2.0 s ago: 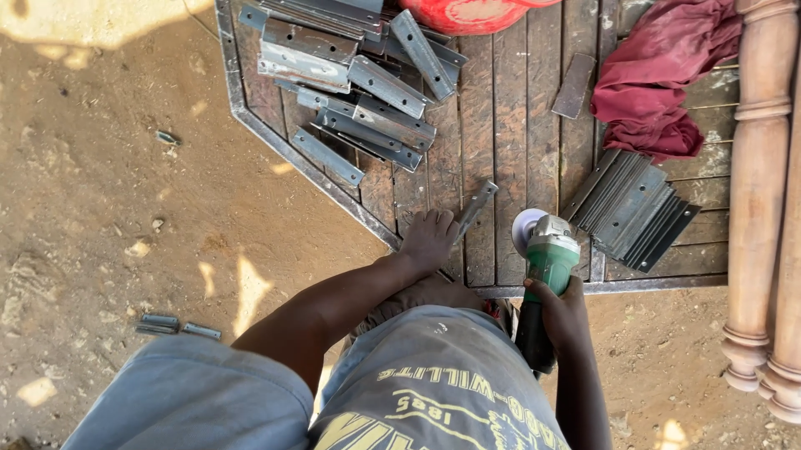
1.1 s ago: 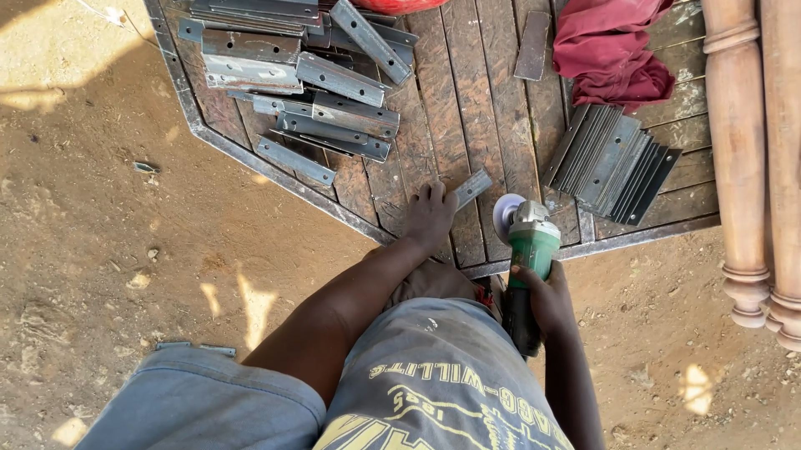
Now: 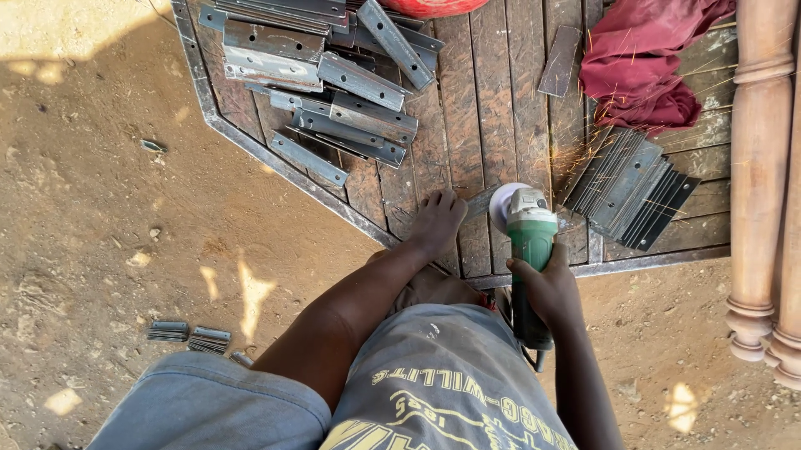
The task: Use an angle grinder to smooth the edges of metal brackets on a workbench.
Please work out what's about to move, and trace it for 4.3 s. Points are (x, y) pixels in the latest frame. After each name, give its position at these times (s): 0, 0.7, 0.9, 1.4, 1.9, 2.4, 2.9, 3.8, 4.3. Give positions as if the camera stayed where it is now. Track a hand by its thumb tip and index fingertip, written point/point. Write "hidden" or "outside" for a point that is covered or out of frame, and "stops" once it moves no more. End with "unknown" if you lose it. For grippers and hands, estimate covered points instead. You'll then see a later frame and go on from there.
green angle grinder: (531, 246) (539, 272) (543, 279) (529, 273) (533, 274) (536, 271) (539, 276) (565, 325) (553, 338)
steel angle bracket with holes: (477, 204) (480, 208) (478, 210) (473, 212) (478, 212) (481, 215) (482, 216) (449, 201) (459, 210)
left hand: (451, 219)/(460, 216) (465, 236)/(462, 223) (465, 228)/(458, 209) (461, 223)/(441, 204) (452, 223)/(459, 205) (450, 225)/(464, 210) (453, 226)/(464, 211) (452, 202)/(449, 205) (462, 217)/(456, 218)
right hand: (506, 261)/(540, 257) (514, 287)/(547, 287) (516, 292)/(547, 294) (504, 285)/(534, 286) (508, 289)/(537, 290) (512, 285)/(542, 285) (515, 290)/(544, 289) (547, 336)/(559, 339) (528, 343)/(547, 345)

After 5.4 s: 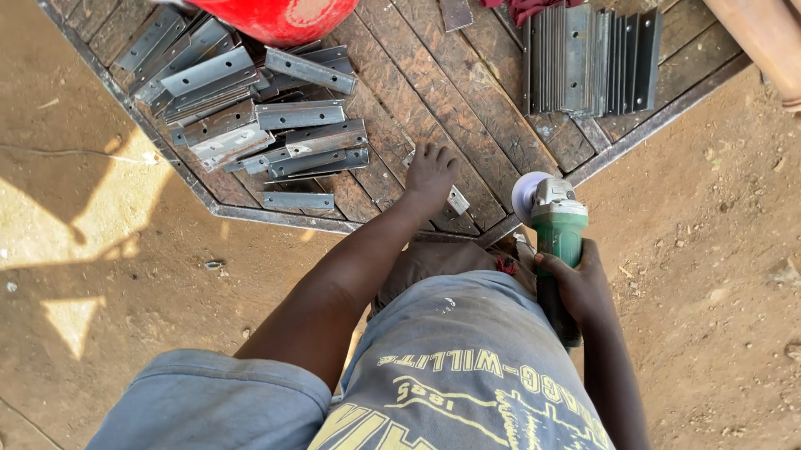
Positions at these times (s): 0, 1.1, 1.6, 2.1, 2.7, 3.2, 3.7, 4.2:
green angle grinder: (558, 238) (505, 215) (507, 210) (509, 209) (542, 215) (569, 226) (648, 248) (719, 221)
steel angle bracket with holes: (442, 186) (458, 187) (464, 183) (461, 185) (398, 161) (310, 98) (310, 125) (310, 125)
left hand: (443, 180)/(450, 166) (451, 213)/(441, 189) (446, 206)/(442, 183) (452, 208)/(443, 189) (389, 192)/(375, 166) (318, 118)/(312, 111) (513, 98)/(506, 109) (533, 52)/(533, 84)
right hand: (535, 255)/(566, 251) (487, 236)/(522, 220) (487, 234)/(524, 214) (491, 232)/(526, 215) (520, 231)/(552, 224) (551, 235)/(570, 236) (636, 254)/(637, 251) (714, 228)/(696, 222)

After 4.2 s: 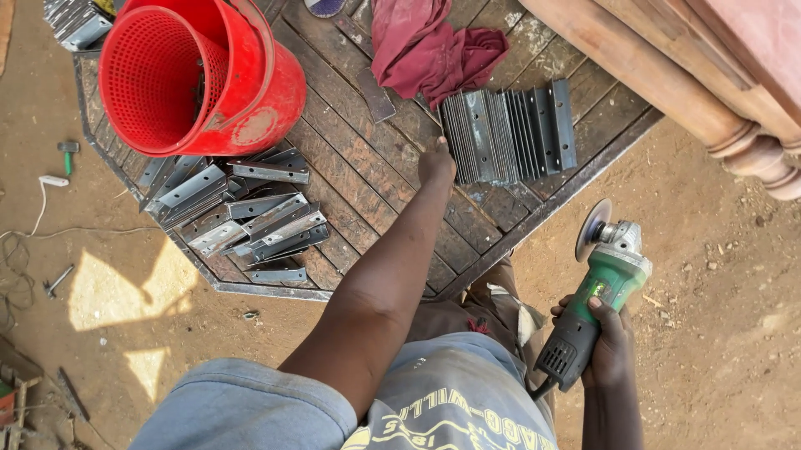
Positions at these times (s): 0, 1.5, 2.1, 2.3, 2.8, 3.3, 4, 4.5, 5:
green angle grinder: (602, 292) (458, 301) (457, 325) (450, 312) (434, 305) (422, 320) (433, 293) (406, 286) (378, 281)
steel angle bracket with holes: hidden (363, 239) (395, 245) (391, 250) (346, 218) (383, 273) (401, 265) (415, 260) (415, 264)
left hand: (440, 137)/(450, 160) (366, 230)/(372, 226) (375, 234)/(383, 243) (384, 254)/(390, 249) (338, 222)/(348, 217) (386, 283)/(381, 265) (408, 275)/(406, 275) (417, 271)/(425, 284) (420, 276)/(418, 281)
right hand: (591, 303)/(587, 292) (443, 323)/(459, 304) (442, 336)/(458, 331) (435, 323)/(452, 321) (419, 318)/(438, 307) (410, 333)/(427, 327) (405, 317)/(439, 295) (386, 314)/(414, 293) (362, 305)/(390, 288)

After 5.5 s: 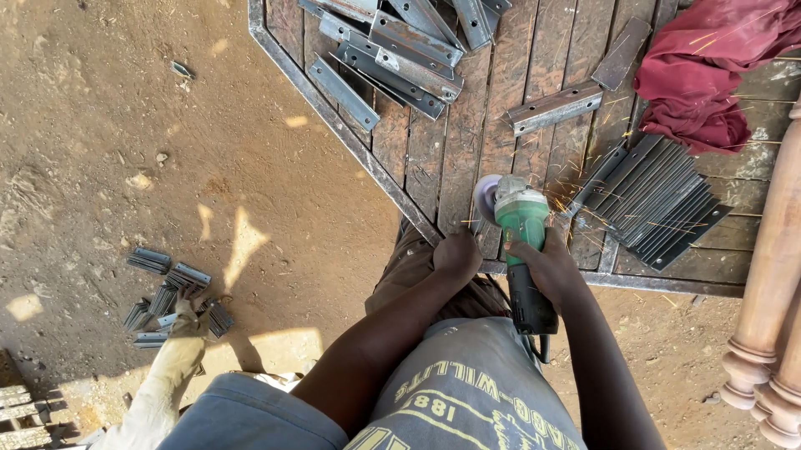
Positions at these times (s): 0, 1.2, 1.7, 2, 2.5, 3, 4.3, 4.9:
green angle grinder: (524, 234) (539, 245) (543, 263) (538, 256) (532, 246) (524, 242) (553, 286) (539, 281)
steel angle bracket with holes: (476, 219) (482, 217) (475, 208) (467, 196) (468, 197) (472, 194) (456, 176) (469, 163)
left hand: (472, 241)/(461, 239) (477, 240)/(467, 241) (461, 227)/(454, 221) (446, 206)/(445, 199) (442, 206)/(447, 200) (446, 205)/(450, 198) (434, 168)/(430, 132) (453, 147)/(440, 129)
right hand: (506, 241)/(525, 242) (553, 248)/(515, 252) (522, 282)/(556, 267) (518, 271)/(548, 257) (519, 261)/(545, 250) (508, 265)/(539, 244) (540, 305)/(554, 292) (527, 302)/(544, 289)

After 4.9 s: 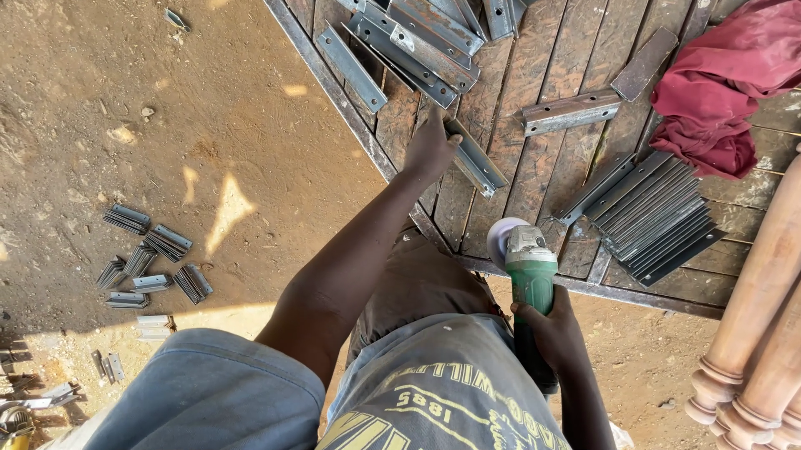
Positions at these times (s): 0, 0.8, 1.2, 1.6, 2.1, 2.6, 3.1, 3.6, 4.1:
green angle grinder: (532, 288) (541, 241) (531, 234) (536, 235) (540, 230) (559, 275) (555, 298) (550, 295) (527, 281)
steel angle bracket with holes: (474, 157) (476, 156) (475, 155) (475, 155) (478, 156) (460, 182) (459, 180) (468, 169) (474, 184)
left hand: (460, 139)/(449, 118) (465, 131)/(452, 126) (469, 128)/(454, 125) (467, 128)/(455, 124) (468, 129)/(456, 125) (428, 184)/(406, 171) (473, 172)/(481, 157) (456, 174)/(442, 175) (455, 171)/(455, 159)
right hand: (517, 307)/(535, 295) (519, 260)/(561, 238) (517, 252)/(551, 223) (520, 256)/(556, 228) (522, 248)/(556, 225) (531, 288)/(571, 278) (524, 313)/(565, 306) (519, 309)/(561, 299) (504, 299)/(535, 282)

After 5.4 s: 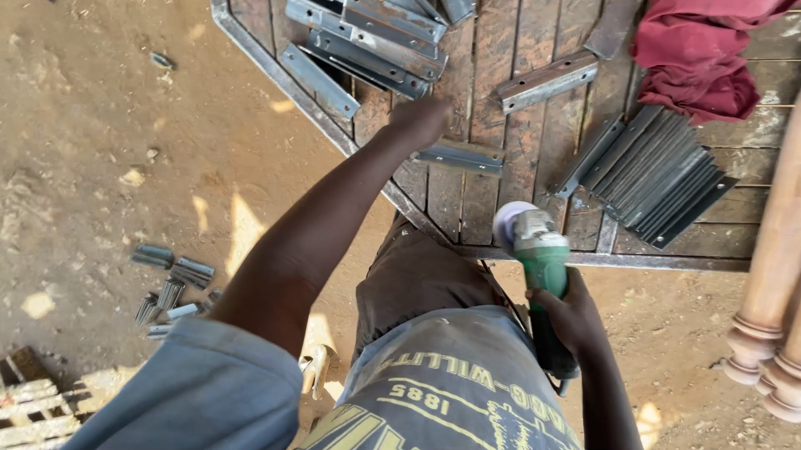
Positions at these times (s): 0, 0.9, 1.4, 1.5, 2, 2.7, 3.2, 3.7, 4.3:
green angle grinder: (544, 271) (534, 243) (517, 225) (516, 224) (510, 226) (527, 220) (529, 229) (540, 253) (546, 254)
steel angle bracket with holes: (459, 157) (446, 151) (446, 149) (445, 150) (445, 148) (450, 150) (446, 154) (440, 173) (458, 164)
left hand: (444, 134)/(444, 129) (441, 145)/(441, 164) (441, 148)/(439, 163) (442, 148)/(438, 163) (442, 147)/(438, 162) (443, 145)/(440, 162) (431, 153)/(432, 165) (437, 149)/(444, 137) (439, 194)/(431, 191)
right hand: (525, 293)/(548, 279) (511, 266)/(547, 244) (501, 248)/(534, 220) (500, 245)/(535, 217) (499, 248)/(528, 219) (508, 244)/(542, 220) (512, 256)/(546, 230) (516, 272)/(550, 255) (522, 274)/(547, 264)

